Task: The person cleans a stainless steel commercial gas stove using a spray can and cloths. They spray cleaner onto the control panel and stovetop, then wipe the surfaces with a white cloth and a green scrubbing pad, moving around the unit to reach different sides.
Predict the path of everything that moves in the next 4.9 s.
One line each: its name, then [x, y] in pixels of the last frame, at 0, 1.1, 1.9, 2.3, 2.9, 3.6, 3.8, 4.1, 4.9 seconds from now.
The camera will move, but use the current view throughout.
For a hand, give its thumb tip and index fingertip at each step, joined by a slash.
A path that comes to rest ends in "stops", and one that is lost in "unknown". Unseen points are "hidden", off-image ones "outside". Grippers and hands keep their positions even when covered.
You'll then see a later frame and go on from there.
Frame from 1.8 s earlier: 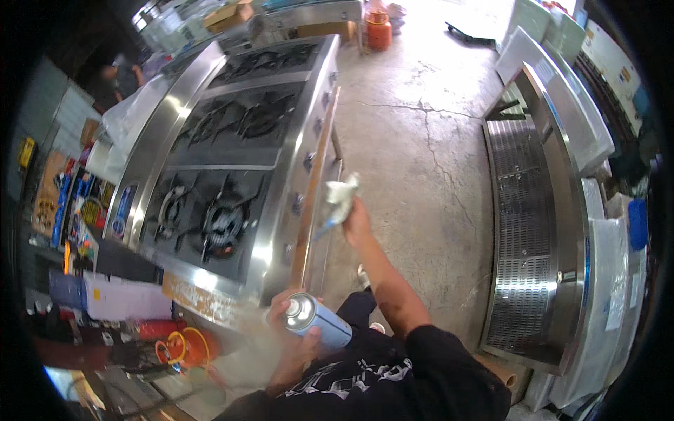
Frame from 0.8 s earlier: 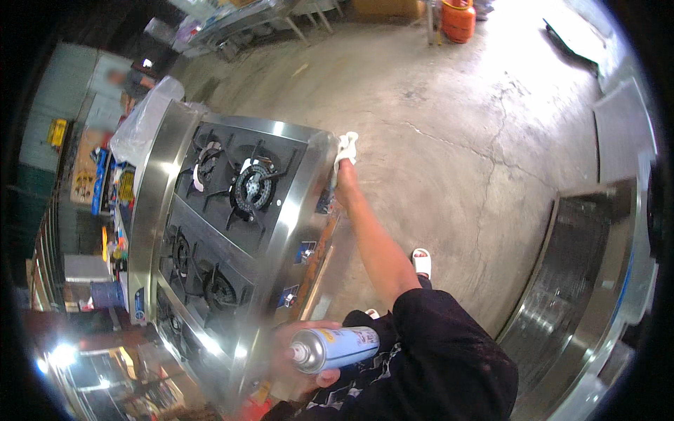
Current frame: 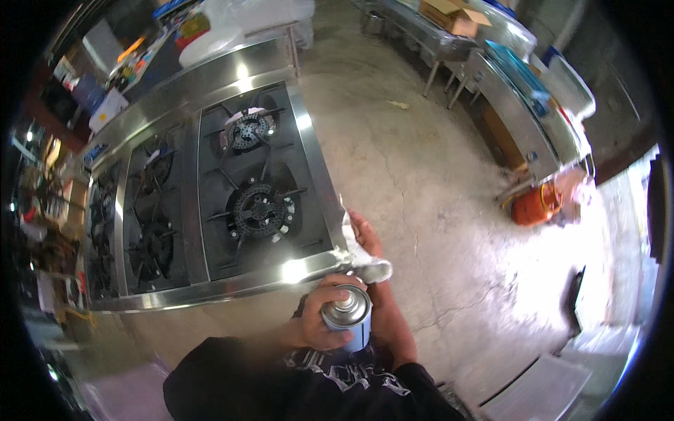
light blue aerosol spray can: [349, 315] [388, 185] [268, 360] [193, 357] [143, 347] [109, 313] [105, 301] [106, 315] [125, 336]
white cloth with blue patch: [361, 256] [290, 150] [332, 186] [265, 238] [207, 245] [217, 129] [217, 117] [211, 175] [203, 247]
left hand: [350, 335]/[341, 291] [405, 197]/[353, 192] [274, 359]/[234, 366] [204, 364]/[169, 359] [142, 355]/[125, 339] [103, 324]/[92, 309] [98, 314]/[87, 295] [99, 323]/[94, 299] [105, 335]/[107, 316]
right hand: [370, 223]/[352, 214] [293, 132]/[290, 111] [333, 167]/[335, 151] [274, 235]/[270, 212] [204, 267]/[203, 244] [212, 130]/[212, 119] [210, 121]/[212, 111] [203, 182]/[206, 168] [189, 238]/[199, 214]

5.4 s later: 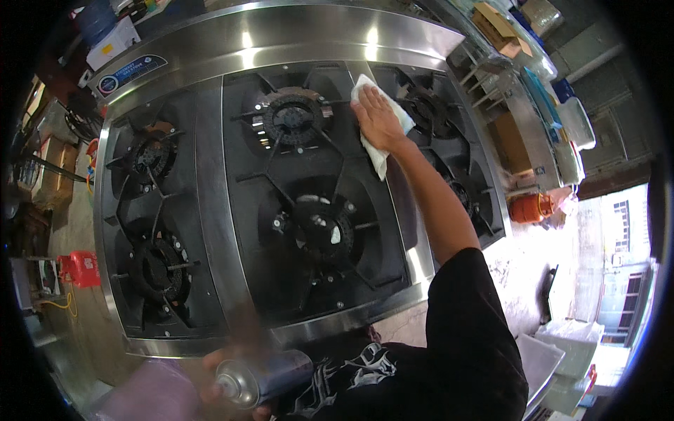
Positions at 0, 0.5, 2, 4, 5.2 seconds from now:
light blue aerosol spray can: [263, 377] [275, 389] [265, 384] outside outside
white cloth with blue patch: [380, 120] [371, 104] [368, 85] [238, 122] [255, 211]
left hand: [278, 409]/[200, 378] [275, 414]/[205, 385] [280, 413]/[205, 392] outside outside/[149, 417]
right hand: [355, 104]/[363, 89] [348, 92]/[357, 78] [347, 73]/[349, 63] [212, 121]/[223, 97] [238, 219]/[232, 190]

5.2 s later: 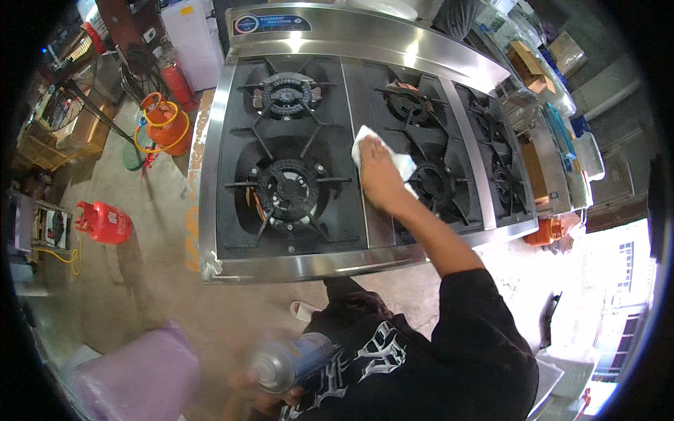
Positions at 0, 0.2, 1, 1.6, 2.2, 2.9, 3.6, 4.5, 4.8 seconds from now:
light blue aerosol spray can: [292, 361] [280, 331] [292, 337] [307, 354] [316, 349] [315, 332] [310, 327] [339, 340] [337, 348]
white cloth with blue patch: [383, 160] [374, 106] [393, 206] [397, 225] [397, 245] [378, 165] [361, 99] [399, 228] [399, 228]
left hand: [304, 386]/[250, 353] [301, 359]/[233, 331] [298, 372]/[232, 336] [312, 377]/[252, 341] [328, 379]/[249, 335] [332, 365]/[266, 300] [303, 361]/[230, 326] [346, 385]/[298, 354] [357, 390]/[302, 372]
right hand: [367, 164]/[365, 141] [358, 109]/[357, 92] [370, 220]/[364, 193] [375, 245]/[371, 218] [368, 266]/[371, 238] [353, 148]/[356, 128] [333, 74]/[331, 69] [374, 264]/[371, 240] [374, 264]/[371, 239]

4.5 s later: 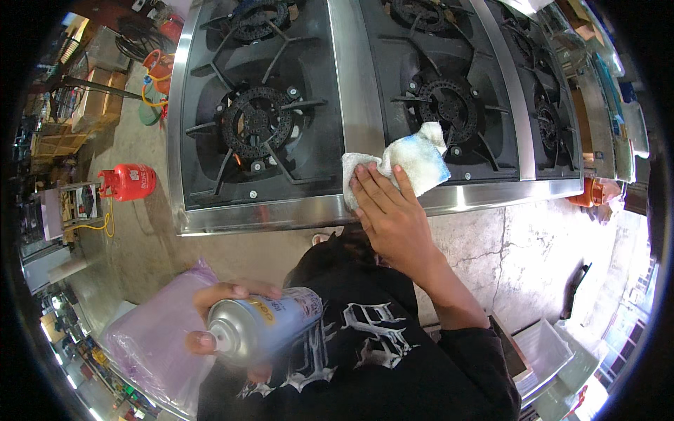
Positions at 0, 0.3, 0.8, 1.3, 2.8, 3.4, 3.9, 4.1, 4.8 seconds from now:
light blue aerosol spray can: [264, 324] [268, 330] [271, 334] [262, 338] [219, 263] [227, 237] [260, 252] [276, 268] [299, 283]
white cloth with blue patch: [397, 165] [397, 165] [397, 159] [373, 178] outside [388, 140] [379, 14] [380, 13] [403, 145]
left hand: [270, 376]/[195, 338] [293, 378]/[204, 357] [291, 373]/[214, 339] [280, 379]/[201, 352] [207, 311]/[141, 283] [216, 296]/[148, 242] [258, 322]/[154, 277] [279, 349]/[172, 315] [243, 356]/[225, 267]
right hand: [361, 212]/[357, 180] [361, 211]/[357, 180] [375, 203]/[362, 169] [351, 204]/[350, 178] outside [384, 167]/[364, 153] [366, 5]/[367, 1] outside [415, 185]/[393, 186]

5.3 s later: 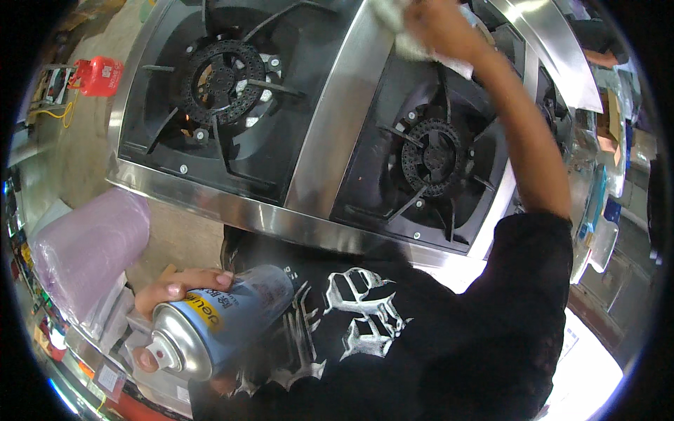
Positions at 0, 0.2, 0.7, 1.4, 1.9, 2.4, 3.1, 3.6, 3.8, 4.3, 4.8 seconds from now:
light blue aerosol spray can: [222, 321] [220, 316] [204, 333] [145, 347] [66, 225] [49, 94] [79, 35] outside outside outside outside
white cloth with blue patch: [421, 34] [360, 160] [372, 173] [334, 186] [341, 194] stops
left hand: [205, 396]/[154, 281] [206, 383]/[157, 288] [192, 380]/[136, 311] [143, 360]/[104, 333] [68, 233]/[39, 198] unknown
right hand: [407, 33]/[413, 28] [356, 204]/[352, 197] [353, 225]/[340, 216] [312, 220]/[330, 188] [97, 222]/[85, 191] [46, 116]/[81, 66] unknown

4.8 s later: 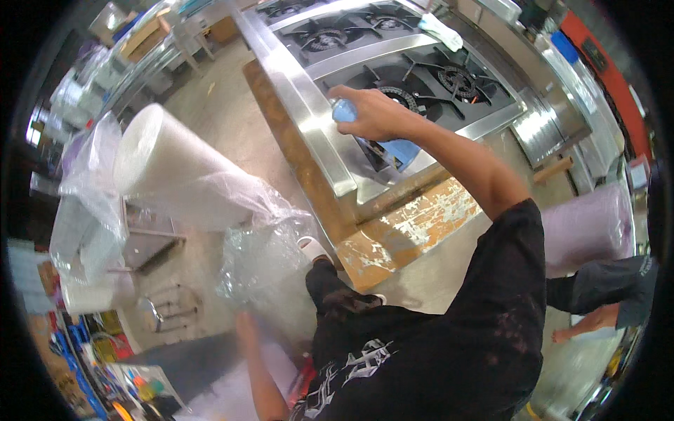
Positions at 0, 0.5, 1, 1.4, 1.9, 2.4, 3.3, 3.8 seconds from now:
light blue aerosol spray can: [374, 132] [326, 85] [294, 47] [269, 20] [256, 12] [257, 9] [326, 80] [389, 176]
left hand: [245, 312]/[243, 308] [244, 249]/[244, 248] [248, 164]/[251, 166] [227, 143]/[230, 147] [221, 136]/[224, 141] [224, 133]/[227, 137] [245, 160]/[247, 164] [253, 152]/[255, 157]
right hand: [343, 127]/[334, 95] [303, 79]/[299, 59] [276, 43]/[276, 30] [254, 18]/[256, 11] [241, 7]/[244, 2] [240, 3]/[243, 1] [297, 73]/[306, 68] [351, 174]/[373, 148]

